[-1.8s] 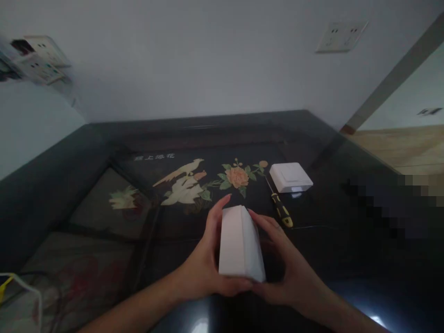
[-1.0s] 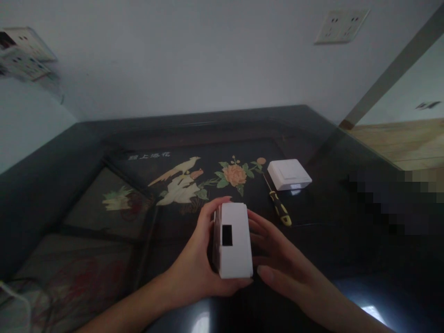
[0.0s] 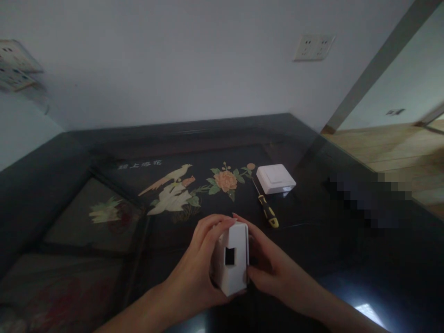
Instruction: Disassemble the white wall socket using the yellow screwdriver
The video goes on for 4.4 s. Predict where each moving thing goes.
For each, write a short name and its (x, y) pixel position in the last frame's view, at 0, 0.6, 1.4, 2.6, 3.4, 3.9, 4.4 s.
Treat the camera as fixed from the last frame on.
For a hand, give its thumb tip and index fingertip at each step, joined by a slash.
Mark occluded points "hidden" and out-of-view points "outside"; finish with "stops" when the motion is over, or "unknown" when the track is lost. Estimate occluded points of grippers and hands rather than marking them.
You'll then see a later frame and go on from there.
white wall socket box: (231, 258) (206, 233) (219, 242) (199, 218) (198, 215) (202, 219) (205, 221)
white socket cover frame: (248, 254) (239, 233) (231, 206) (234, 225) (235, 221) (226, 237) (230, 212)
left hand: (239, 287)/(235, 222) (200, 221)/(202, 197) (204, 219)/(222, 210) (181, 201)/(201, 194) (181, 200)/(197, 192) (188, 203)/(204, 199) (192, 206)/(211, 203)
right hand: (241, 279)/(231, 220) (244, 237)/(241, 207) (244, 239)/(232, 228) (249, 218)/(245, 220) (247, 227)/(244, 206) (234, 257)/(232, 219) (234, 236)/(226, 222)

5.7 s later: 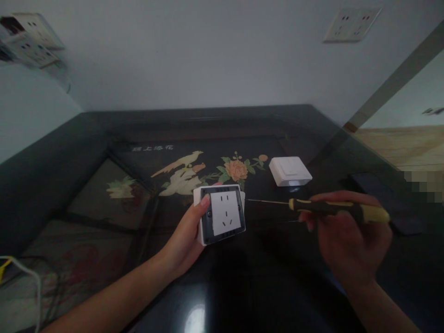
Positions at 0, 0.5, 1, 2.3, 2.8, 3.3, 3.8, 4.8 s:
white wall socket box: (222, 214) (222, 216) (219, 215) (210, 209) (202, 200) (204, 200) (204, 198) (217, 212)
yellow and black screwdriver: (318, 207) (314, 211) (310, 215) (282, 212) (272, 214) (274, 211) (273, 216) (297, 215)
left hand: (210, 193)/(220, 187) (209, 192)/(221, 185) (215, 196)/(217, 185) (215, 205)/(207, 181) (207, 196)/(201, 173) (211, 202)/(207, 174) (218, 207)/(207, 174) (213, 197)/(216, 182)
right hand: (335, 210)/(328, 200) (334, 206)/(326, 203) (318, 216)/(317, 208) (285, 214)/(278, 210) (281, 217)/(272, 212) (279, 222)/(277, 206) (270, 227)/(268, 209) (302, 223)/(329, 206)

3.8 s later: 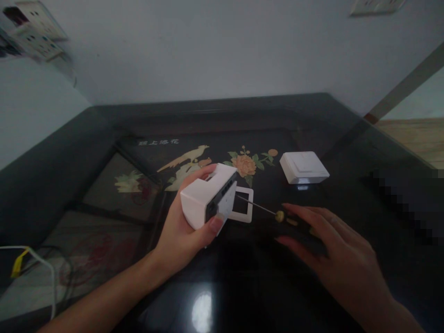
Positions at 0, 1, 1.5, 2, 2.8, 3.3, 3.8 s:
white wall socket box: (211, 198) (225, 212) (246, 255) (238, 267) (240, 265) (242, 255) (244, 257)
yellow and black screwdriver: (291, 221) (327, 225) (338, 265) (289, 254) (277, 235) (279, 233) (289, 242)
left hand: (228, 208)/(214, 170) (221, 196)/(223, 179) (239, 227)/(242, 218) (227, 239)/(235, 229) (238, 298)/(247, 243) (243, 285)/(249, 232) (249, 229)/(251, 219)
right hand: (285, 230)/(282, 210) (325, 229)/(365, 213) (323, 264)/(344, 253) (267, 273)/(258, 230) (277, 245)/(258, 218) (279, 241)/(253, 220) (289, 243)/(260, 217)

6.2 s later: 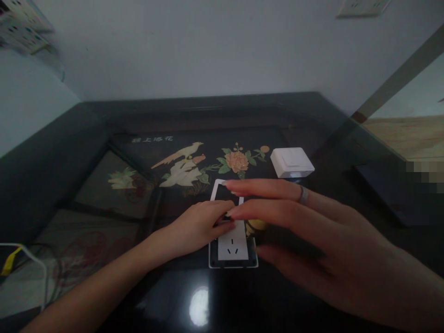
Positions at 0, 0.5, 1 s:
right hand: (258, 235)/(228, 217) (250, 228)/(236, 208) (255, 224)/(239, 219)

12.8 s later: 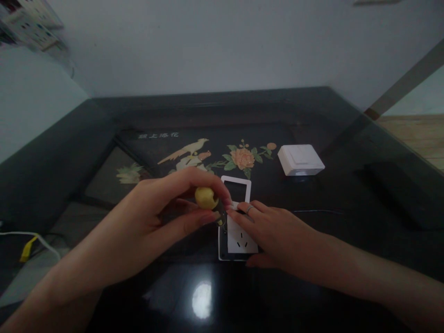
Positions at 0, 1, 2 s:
yellow and black screwdriver: (212, 206) (215, 232) (218, 218)
left hand: (215, 210)/(231, 200) (219, 240)/(246, 237) (233, 228)/(245, 210)

